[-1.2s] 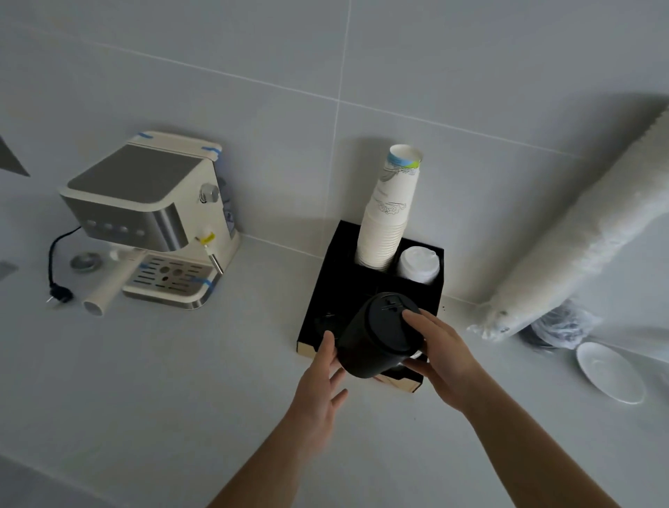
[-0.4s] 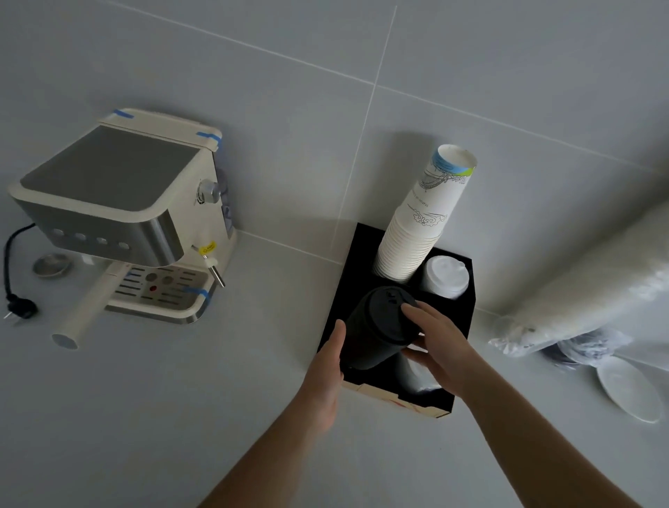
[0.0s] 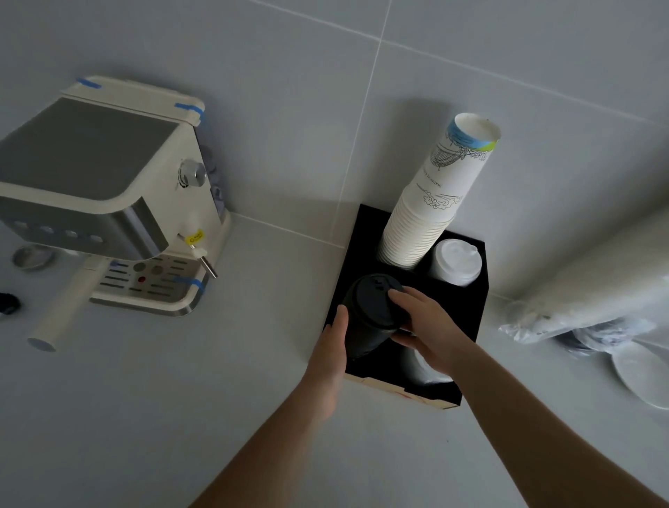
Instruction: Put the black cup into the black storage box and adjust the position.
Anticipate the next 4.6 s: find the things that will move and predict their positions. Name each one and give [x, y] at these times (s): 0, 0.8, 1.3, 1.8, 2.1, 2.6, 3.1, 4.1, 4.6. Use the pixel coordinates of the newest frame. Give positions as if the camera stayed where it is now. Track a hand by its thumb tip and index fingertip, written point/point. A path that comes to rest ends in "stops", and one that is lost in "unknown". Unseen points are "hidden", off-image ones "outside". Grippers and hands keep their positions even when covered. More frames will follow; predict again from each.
black lidded cup: [371, 313] [380, 313] [381, 312] [380, 318] [382, 315] [384, 315] stops
left hand: [350, 301]/[346, 310] [350, 293]/[366, 305] [351, 290]/[365, 307] [376, 302]/[370, 298] [380, 301]/[377, 297] [387, 295]/[378, 298] [368, 343]/[364, 339] [433, 353]/[417, 340] [427, 345]/[422, 334]
right hand: [389, 293]/[377, 289] [393, 295]/[386, 289] [397, 297]/[390, 285] [397, 303]/[391, 298] [396, 298]/[388, 295] [403, 302]/[393, 295] [470, 321]/[470, 306] [433, 374]/[441, 357] [446, 373]/[446, 359]

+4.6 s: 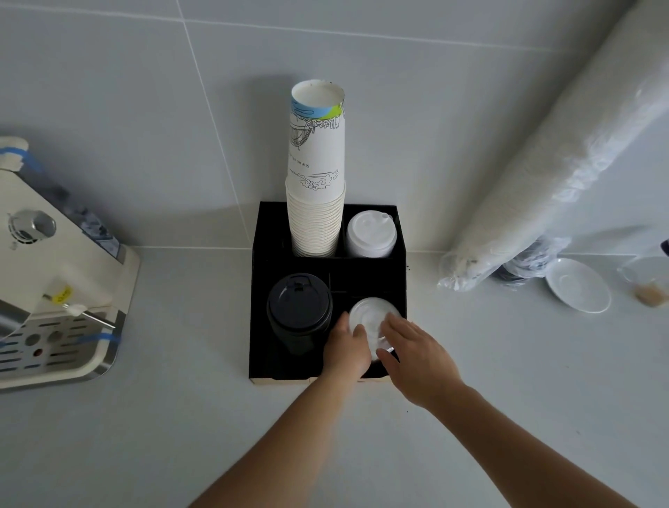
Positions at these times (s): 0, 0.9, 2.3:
left hand: [361, 326]/[358, 315] [378, 321]/[381, 307] [359, 251]/[362, 243]
right hand: [382, 349]/[383, 334] [407, 305]/[407, 280] [385, 239]/[387, 202]

